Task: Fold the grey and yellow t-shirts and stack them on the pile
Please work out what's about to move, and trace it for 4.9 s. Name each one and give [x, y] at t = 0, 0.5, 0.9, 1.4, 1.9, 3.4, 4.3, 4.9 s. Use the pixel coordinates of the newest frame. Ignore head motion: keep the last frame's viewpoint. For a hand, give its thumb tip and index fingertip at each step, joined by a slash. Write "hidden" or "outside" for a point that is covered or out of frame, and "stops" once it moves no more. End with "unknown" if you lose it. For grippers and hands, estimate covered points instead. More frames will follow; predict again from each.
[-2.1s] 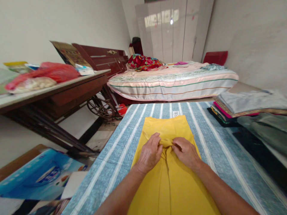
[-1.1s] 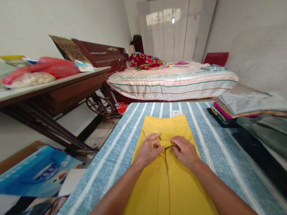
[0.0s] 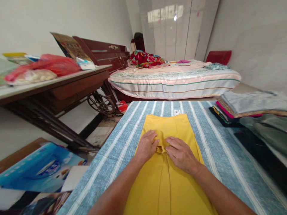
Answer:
left hand: [157, 140]/[159, 136] [159, 146]/[158, 137] [157, 144]/[158, 139] [163, 149]/[162, 138] [167, 140]/[163, 130] [171, 130]/[169, 123] unknown
right hand: [169, 150]/[165, 150] [167, 154]/[166, 155] [166, 153]/[167, 156] [169, 147]/[169, 137] [171, 144]/[170, 138] [168, 150]/[172, 138] [169, 150]/[172, 138] [181, 139]/[177, 136]

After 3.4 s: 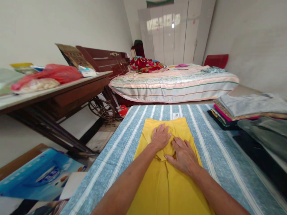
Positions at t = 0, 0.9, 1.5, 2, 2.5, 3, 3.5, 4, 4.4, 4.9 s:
yellow t-shirt: [166, 168] [167, 169] [168, 170] [167, 168] [168, 168] [170, 174] [170, 180] [174, 200] [171, 207] [170, 209]
right hand: [168, 155]/[171, 142] [168, 155]/[171, 142] [180, 143]/[175, 140] [179, 143]/[175, 140] [179, 142]/[175, 139] [178, 143]/[175, 141] [178, 145]/[176, 147] outside outside outside

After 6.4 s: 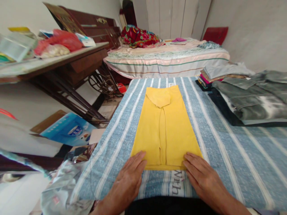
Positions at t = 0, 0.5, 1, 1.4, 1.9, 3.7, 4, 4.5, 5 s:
yellow t-shirt: [163, 119] [163, 119] [163, 119] [163, 119] [163, 120] [162, 126] [161, 116] stops
left hand: [136, 175]/[148, 162] [142, 166]/[149, 159] [143, 159]/[147, 158] [143, 160]/[147, 159] [139, 160]/[147, 157] [137, 118]/[137, 125] [144, 100]/[144, 102] [145, 98]/[146, 98] [141, 98]/[140, 96]
right hand: [189, 172]/[181, 164] [192, 169]/[182, 160] [185, 168]/[183, 158] [189, 162]/[182, 156] [193, 162]/[182, 158] [190, 116]/[195, 123] [172, 97]/[175, 98] [170, 97]/[173, 98] [174, 96]/[174, 98]

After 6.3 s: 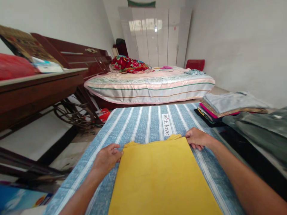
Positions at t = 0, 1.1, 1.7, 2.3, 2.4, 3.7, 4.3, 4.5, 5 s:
yellow t-shirt: [161, 178] [161, 179] [162, 179] [161, 179] [161, 179] [163, 183] stops
left hand: [124, 152]/[122, 148] [128, 154]/[126, 157] [126, 156]/[122, 161] [126, 155]/[121, 161] [126, 155]/[122, 161] [125, 163]/[120, 170] [124, 166]/[120, 171] [124, 164]/[119, 170] [129, 151]/[122, 162]
right hand: [186, 144]/[188, 145] [182, 143]/[186, 147] [187, 145]/[187, 147] [186, 144]/[187, 147] [185, 143]/[186, 146] [189, 151]/[192, 154] [192, 151]/[196, 155] stops

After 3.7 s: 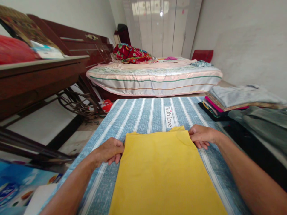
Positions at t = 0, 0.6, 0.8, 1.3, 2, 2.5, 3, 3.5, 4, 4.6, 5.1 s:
yellow t-shirt: [163, 171] [165, 172] [165, 172] [164, 172] [163, 171] [162, 170] [163, 171] [165, 179] [165, 178] [167, 188] [168, 191]
left hand: [127, 151]/[122, 157] [126, 153]/[121, 158] [125, 152]/[121, 157] [130, 140]/[123, 150] [132, 144]/[131, 140] [150, 155]/[144, 139] unknown
right hand: [190, 142]/[192, 146] [192, 143]/[196, 147] [192, 143]/[196, 147] [191, 144]/[195, 148] [191, 142]/[194, 145] [188, 130]/[193, 133] [180, 124]/[182, 128] [176, 130]/[177, 132] [162, 187]/[160, 158] outside/[163, 198] outside

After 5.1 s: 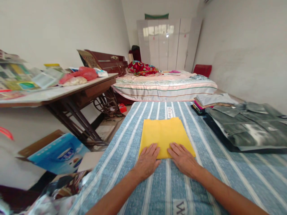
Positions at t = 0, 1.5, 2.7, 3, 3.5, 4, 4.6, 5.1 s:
yellow t-shirt: [165, 136] [169, 158] stops
left hand: [160, 161]/[160, 149] [151, 189]/[157, 179] [178, 162]/[179, 153] [182, 163]/[184, 153] [193, 162]/[197, 156] [167, 157]/[170, 157] [149, 168]/[153, 165] [143, 203]/[156, 181]
right hand: [174, 158]/[167, 150] [198, 186]/[184, 177] [208, 191]/[191, 176] [207, 190]/[191, 177] [204, 188]/[192, 178] [206, 190]/[192, 180] [206, 189]/[193, 179] [204, 180]/[192, 177]

